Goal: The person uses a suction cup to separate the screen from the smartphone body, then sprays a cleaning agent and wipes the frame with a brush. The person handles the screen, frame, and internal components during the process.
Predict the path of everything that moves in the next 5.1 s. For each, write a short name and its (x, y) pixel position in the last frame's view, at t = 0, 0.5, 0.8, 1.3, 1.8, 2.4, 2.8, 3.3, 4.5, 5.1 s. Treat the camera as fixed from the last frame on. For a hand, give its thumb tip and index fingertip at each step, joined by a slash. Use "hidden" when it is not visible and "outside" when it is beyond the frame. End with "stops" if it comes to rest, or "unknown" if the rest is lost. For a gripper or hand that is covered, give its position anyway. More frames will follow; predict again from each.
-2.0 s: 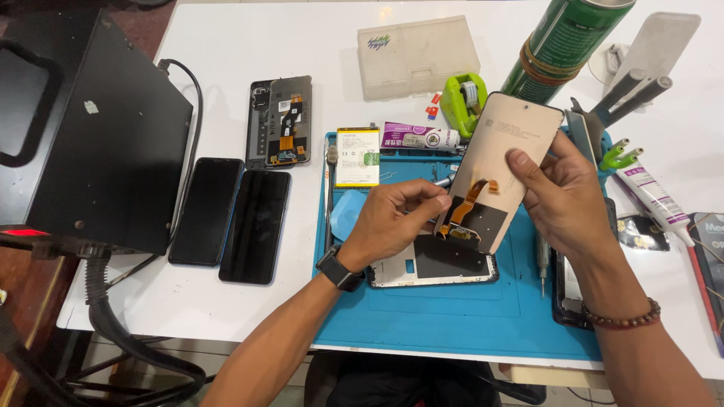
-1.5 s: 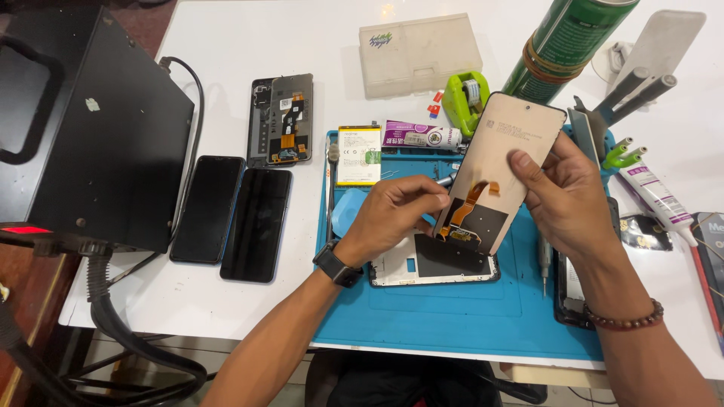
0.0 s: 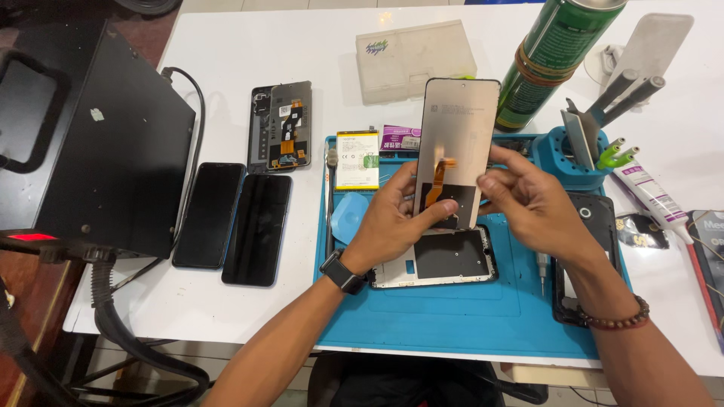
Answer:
phone screen panel with orange flex cable: (456, 154) (457, 152) (453, 149) (462, 145) (422, 127) (447, 145) (453, 155) (451, 154) (451, 162) (454, 149)
left hand: (453, 207)/(444, 164) (450, 205)/(441, 162) (447, 200)/(439, 162) (448, 198)/(438, 161) (426, 178)/(415, 146) (441, 194)/(433, 154) (435, 198)/(436, 159) (436, 197)/(435, 158) (438, 200)/(444, 163) (440, 196)/(434, 152)
right hand: (485, 185)/(475, 146) (490, 170)/(467, 160) (483, 181)/(477, 178) (489, 176)/(487, 172) (481, 180)/(488, 172) (477, 189)/(467, 191) (477, 202)/(463, 198) (479, 203)/(466, 194) (475, 191)/(463, 196) (473, 194)/(472, 201)

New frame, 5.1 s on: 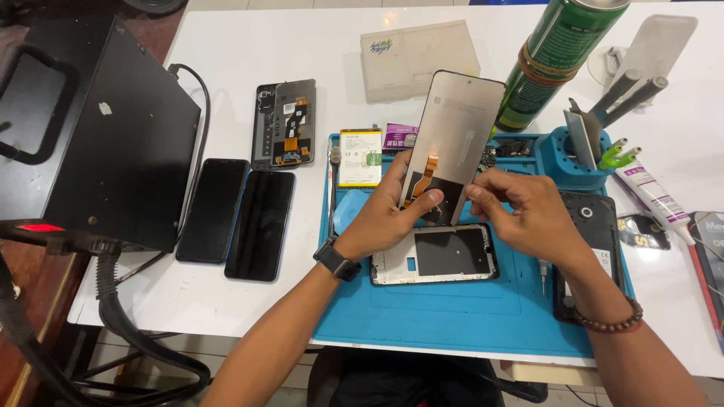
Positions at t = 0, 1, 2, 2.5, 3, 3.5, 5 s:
phone screen panel with orange flex cable: (454, 148) (445, 159) (427, 205) (427, 219) (421, 238) (430, 236) (438, 219)
left hand: (439, 194)/(433, 151) (418, 196)/(423, 162) (402, 234)/(402, 199) (401, 250)/(400, 210) (398, 248)/(403, 226) (427, 232)/(404, 236) (400, 248)/(393, 183)
right hand: (472, 192)/(471, 200) (500, 165)/(513, 115) (498, 194)/(498, 190) (494, 202)/(486, 201) (502, 202)/(511, 210) (455, 238)/(474, 176) (479, 254)/(473, 226)

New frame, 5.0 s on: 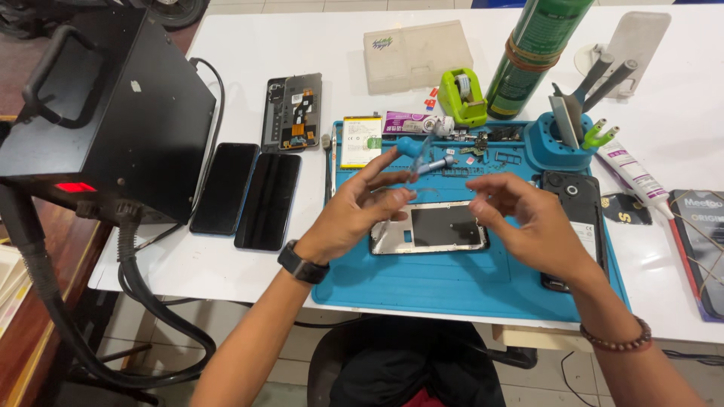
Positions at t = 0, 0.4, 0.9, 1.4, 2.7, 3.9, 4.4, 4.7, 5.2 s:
phone screen panel with orange flex cable: (436, 177) (443, 183) (448, 151) (416, 148) (434, 141) (436, 143) (419, 103) (409, 87) (404, 94)
blue suction cup: (416, 148) (460, 180) (483, 150) (446, 152) (468, 147) (480, 142) (538, 114) (514, 128) (505, 129)
thin silver metal tool: (334, 170) (334, 170) (334, 170) (324, 139) (425, 161) hidden hidden hidden hidden
left hand: (402, 198)/(396, 149) (440, 228)/(427, 133) (347, 188)/(337, 172) (335, 160)/(337, 162) (418, 173)/(415, 175) (407, 133)/(378, 103) (389, 103)/(383, 88) (379, 101)/(371, 88) (378, 103)/(369, 91)
right hand: (472, 207)/(467, 186) (463, 177)/(472, 141) (488, 133)/(483, 134) (456, 137)/(445, 139) (473, 133)/(468, 135) (473, 136)/(477, 134) (546, 92)/(534, 104) (500, 121)/(516, 108) (502, 133)/(506, 107)

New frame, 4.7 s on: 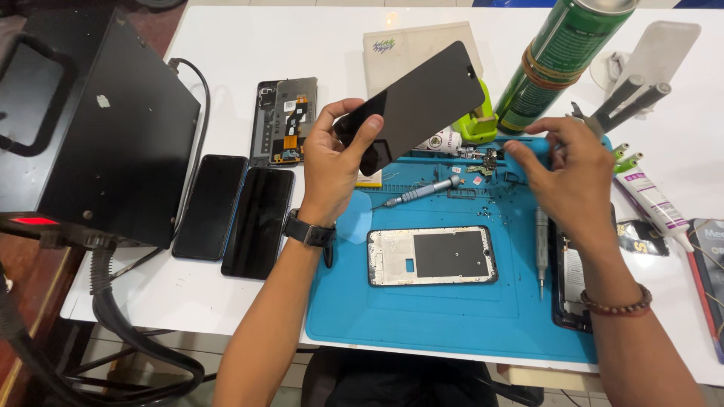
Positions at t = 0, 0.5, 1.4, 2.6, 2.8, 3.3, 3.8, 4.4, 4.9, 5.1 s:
phone screen panel with orange flex cable: (409, 107) (405, 116) (465, 159) (457, 170) (458, 169) (454, 168) (466, 172) (475, 177) (438, 173) (372, 194)
blue suction cup: (527, 155) (516, 153) hidden hidden hidden hidden hidden hidden hidden (529, 179)
left hand: (375, 124)/(366, 106) (374, 126)/(364, 109) (442, 183)/(435, 157) (441, 181)/(435, 166) (441, 180)/(436, 166) (439, 178)/(434, 166) (438, 198)/(455, 182) (443, 186)/(442, 176) (401, 179)/(403, 165) (339, 191)/(343, 176)
right hand: (511, 146)/(530, 132) (512, 156)/(518, 129) (506, 152)/(500, 138) (489, 163)/(495, 137) (477, 179)/(495, 140) (491, 174)/(492, 139) (540, 148)/(506, 132) (523, 146)/(513, 129) (492, 166)/(505, 127) (465, 257)/(460, 211)

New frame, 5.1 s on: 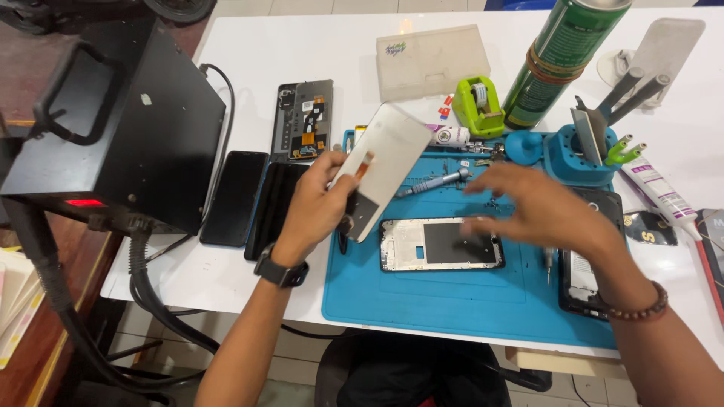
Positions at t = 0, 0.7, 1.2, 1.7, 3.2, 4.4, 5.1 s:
phone screen panel with orange flex cable: (381, 171) (404, 246) (438, 262) stops
silver and black phone frame: (442, 244) (522, 207) (477, 227) (432, 209) (427, 182) (410, 157) (404, 155)
green spray can: (557, 61) (557, 61) (557, 61) (557, 61) (543, 302) (514, 275) (579, 255)
left hand: (352, 175)/(355, 163) (383, 243)/(387, 221) (396, 184)/(421, 186) (413, 169)/(462, 176) (380, 133)/(428, 104) (359, 117)/(407, 82) (352, 117)/(397, 78)
right hand: (469, 235)/(465, 194) (547, 264)/(554, 180) (510, 261)/(493, 185) (502, 151)/(506, 102) (503, 299)/(603, 229) (474, 276)/(487, 194) (539, 265)/(546, 182)

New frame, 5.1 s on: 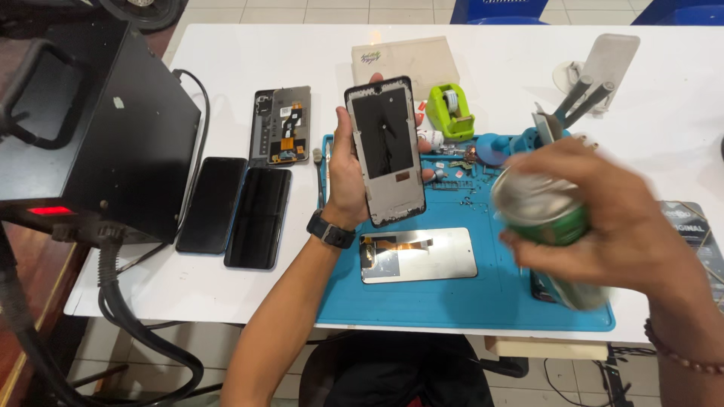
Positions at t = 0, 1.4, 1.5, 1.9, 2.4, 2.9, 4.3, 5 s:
silver and black phone frame: (386, 151) (387, 155) (386, 156) (376, 151) (339, 136) (297, 131) (312, 124) (345, 117)
green spray can: (549, 235) (571, 82) (561, 53) (515, 49) (508, 54) stops
dark-handled cleaning brush: (320, 190) (320, 190) (320, 190) (320, 190) (320, 190) (317, 211) (414, 139) (443, 176)
left hand: (337, 112)/(378, 76) (337, 115)/(379, 81) (338, 117)/(381, 85) (329, 114)/(366, 81) (284, 96)/(324, 64) (250, 99)/(306, 81) (247, 109)/(301, 72) (284, 103)/(329, 65)
right hand: (514, 248)/(519, 169) (567, 75)/(676, 16) (553, 32)/outside (496, 26)/outside (478, 62)/(518, 17) (321, 201)/(332, 194) (447, 170)/(438, 143) (460, 207)/(429, 176)

